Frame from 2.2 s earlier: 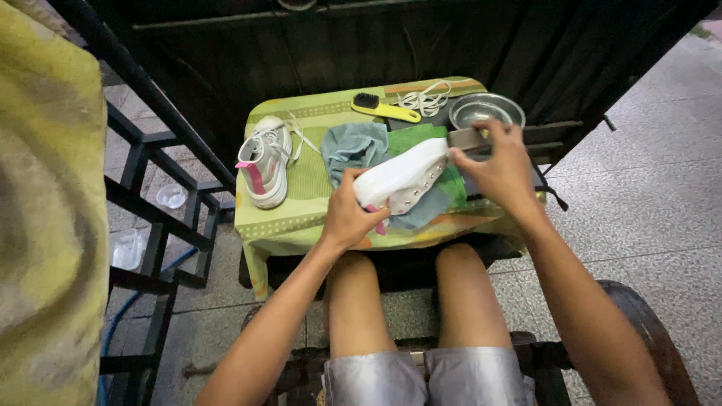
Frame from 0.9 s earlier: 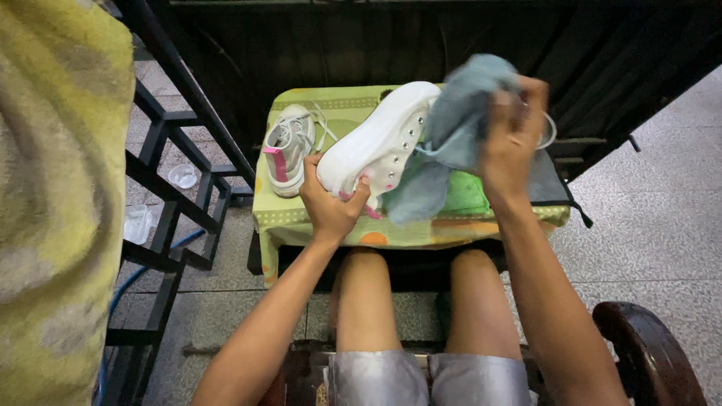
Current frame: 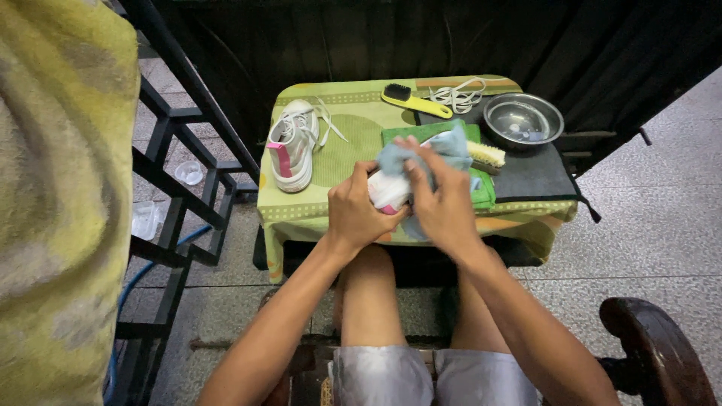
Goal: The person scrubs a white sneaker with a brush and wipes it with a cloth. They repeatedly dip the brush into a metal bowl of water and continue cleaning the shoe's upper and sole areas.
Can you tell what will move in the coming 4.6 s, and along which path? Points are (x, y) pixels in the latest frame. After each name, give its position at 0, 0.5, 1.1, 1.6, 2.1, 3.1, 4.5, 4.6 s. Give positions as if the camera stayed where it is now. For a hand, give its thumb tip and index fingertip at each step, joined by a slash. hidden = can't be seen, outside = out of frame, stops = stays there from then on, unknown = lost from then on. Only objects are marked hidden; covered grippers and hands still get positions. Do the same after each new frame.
white high-top sneaker without laces: (395, 185) (404, 189) (393, 187) (388, 188) (396, 181) (435, 169) (384, 178) (383, 175)
light blue cloth: (429, 158) (435, 179) (439, 170) (439, 166) (432, 175) (488, 172) (462, 144) (430, 152)
left hand: (406, 204)/(378, 169) (400, 198)/(367, 150) (403, 199)/(368, 142) (397, 194)/(355, 143) (405, 199)/(398, 157) (422, 201)/(399, 160) (396, 187)/(372, 152) (390, 184)/(367, 149)
right hand: (412, 165)/(396, 146) (368, 180)/(384, 133) (397, 197)/(375, 181) (384, 195)/(363, 179) (394, 201)/(389, 195) (501, 114)/(505, 92) (391, 160)/(383, 131) (361, 182)/(350, 154)

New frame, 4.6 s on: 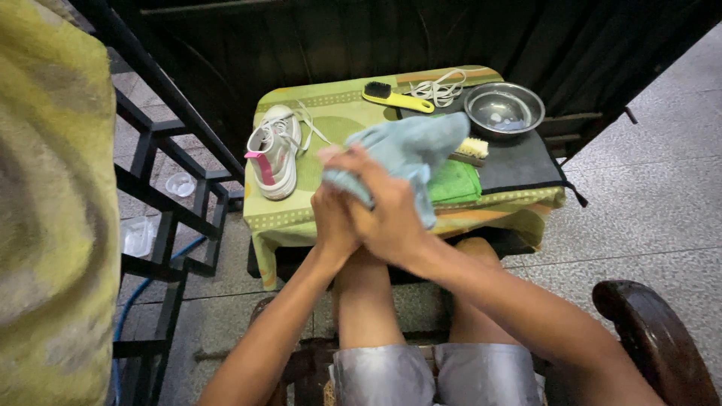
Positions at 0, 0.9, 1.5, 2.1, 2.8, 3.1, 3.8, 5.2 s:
white high-top sneaker without laces: (366, 179) (357, 153) (398, 140) (449, 154) (451, 157) (443, 189) (429, 197) (435, 204)
scrub brush with pale bristles: (472, 151) (452, 144) (486, 123) (487, 108) (510, 95) (474, 125) (454, 150) (453, 160)
left hand: (375, 187)/(347, 153) (361, 167)/(307, 126) (398, 151)/(368, 98) (470, 181)/(436, 125) (424, 182)/(422, 133) (418, 213)/(422, 157) (409, 206)/(408, 169) (419, 209)/(419, 175)
right hand: (340, 189)/(324, 162) (442, 136)/(452, 116) (484, 130)/(496, 104) (497, 117)/(487, 80) (496, 130)/(513, 74) (459, 157)/(469, 106) (441, 185)/(446, 142) (453, 177)/(448, 135)

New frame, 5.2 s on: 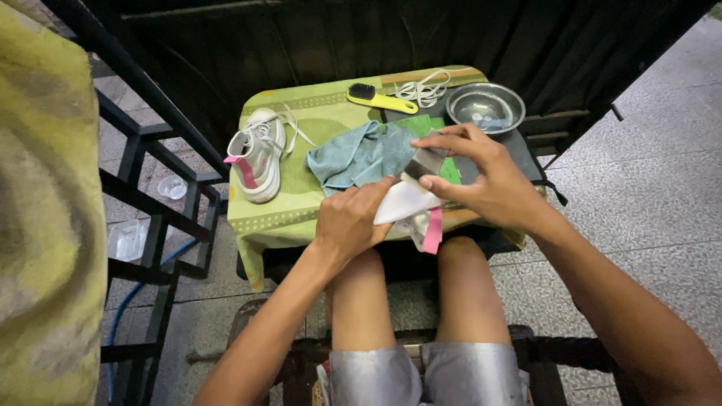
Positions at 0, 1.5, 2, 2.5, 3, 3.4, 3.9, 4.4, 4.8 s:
white high-top sneaker without laces: (410, 206) (405, 198) (395, 199) (398, 196) (402, 197) (397, 196) (390, 195) (400, 197) (389, 197)
scrub brush with pale bristles: (425, 162) (440, 147) (419, 169) (430, 162) (442, 153) (427, 163) (416, 177) (442, 147) (435, 147)
left hand: (394, 212)/(393, 178) (394, 213)/(383, 180) (392, 212)/(380, 180) (393, 209)/(380, 176) (395, 210)/(379, 181) (395, 212)/(377, 181) (396, 213)/(377, 180) (396, 211)/(376, 176) (386, 204)/(368, 171)
right hand: (420, 180)/(415, 140) (426, 174)/(439, 131) (405, 205)/(410, 154) (413, 202)/(428, 152) (427, 178)/(443, 135) (412, 197)/(425, 149) (402, 219)/(406, 174) (440, 152)/(452, 133) (434, 153)/(444, 133)

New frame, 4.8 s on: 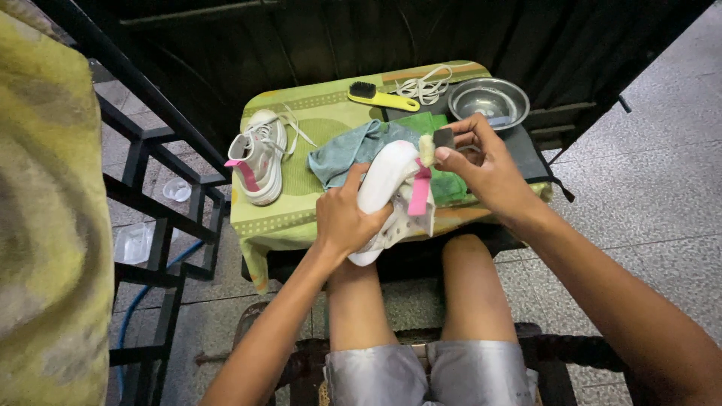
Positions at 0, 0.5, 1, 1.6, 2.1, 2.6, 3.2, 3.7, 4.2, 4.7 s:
white high-top sneaker without laces: (391, 197) (356, 213) (362, 215) (359, 212) (358, 209) (336, 179) (368, 196) (368, 196) (405, 216) (402, 188)
scrub brush with pale bristles: (437, 147) (411, 144) (414, 154) (414, 158) (410, 164) (448, 137) (450, 152) stops
light blue cloth: (352, 152) (352, 152) (352, 152) (352, 152) (352, 152) (352, 152) (329, 146) (262, 165) (256, 172) (371, 142)
left hand: (388, 204)/(370, 171) (366, 208)/(375, 187) (360, 212)/(364, 192) (349, 236)/(349, 217) (344, 239)/(340, 219) (356, 182)/(347, 161) (375, 193)/(356, 169) (371, 185)/(357, 172) (384, 198)/(361, 165) (392, 196)/(363, 174)
right hand: (436, 152)/(446, 131) (430, 191)/(429, 134) (424, 205)/(422, 151) (428, 212)/(420, 159) (426, 224)/(415, 168) (480, 132)/(469, 122) (388, 160)/(388, 144) (370, 154)/(384, 111) (367, 178)/(403, 90) (444, 113)/(451, 90)

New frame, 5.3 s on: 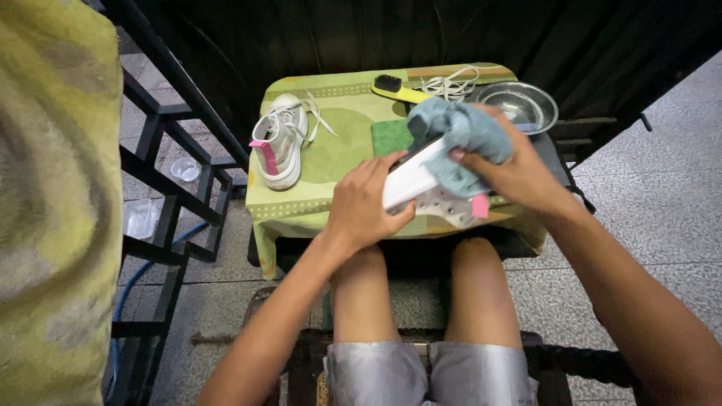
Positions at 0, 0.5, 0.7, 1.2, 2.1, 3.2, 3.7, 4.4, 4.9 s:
white high-top sneaker without laces: (429, 189) (430, 180) (437, 187) (409, 202) (406, 204) (404, 202) (406, 201) (431, 181) (408, 176)
light blue cloth: (459, 138) (491, 112) (475, 114) (439, 156) (437, 171) (433, 154) (438, 162) (480, 141) (473, 151)
left hand: (415, 204)/(405, 152) (418, 194)/(400, 151) (425, 196)/(406, 154) (426, 216)/(411, 163) (422, 213)/(409, 157) (418, 210)/(407, 154) (422, 212)/(408, 161) (421, 211)/(411, 157) (384, 171)/(410, 162)
right hand: (453, 159)/(460, 110) (469, 95)/(470, 98) (456, 118)/(453, 108) (425, 159)/(433, 116) (429, 207)/(446, 113) (439, 194)/(432, 154) (444, 196)/(434, 165) (481, 138)/(476, 106) (440, 157)/(450, 147)

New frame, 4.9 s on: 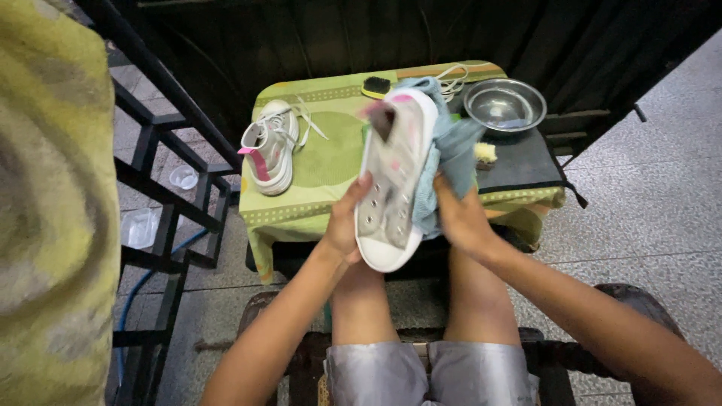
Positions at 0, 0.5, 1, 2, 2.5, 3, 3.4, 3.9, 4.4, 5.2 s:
white high-top sneaker without laces: (395, 178) (359, 161) (356, 164) (355, 164) (349, 153) (385, 157) (405, 199) (404, 237) (402, 241) (402, 230)
light blue cloth: (448, 152) (427, 179) (406, 180) (402, 205) (429, 166) (486, 132) (475, 133) (436, 154) (445, 164) (447, 153)
left hand: (370, 175)/(397, 164) (334, 153)/(363, 146) (343, 158)/(369, 152) (339, 158)/(357, 160) (341, 155)/(344, 157) (276, 143)/(338, 132) (349, 194)/(421, 193) (408, 194)/(412, 172) (412, 202)/(422, 190) (411, 204)/(416, 184)
right hand: (424, 159)/(437, 148) (436, 171)/(429, 167) (409, 203)/(394, 189) (405, 213)/(394, 208) (368, 206)/(404, 154) (463, 170)/(472, 123) (458, 142)/(480, 119) (415, 179)/(432, 134) (432, 147)/(428, 160) (418, 155)/(424, 132)

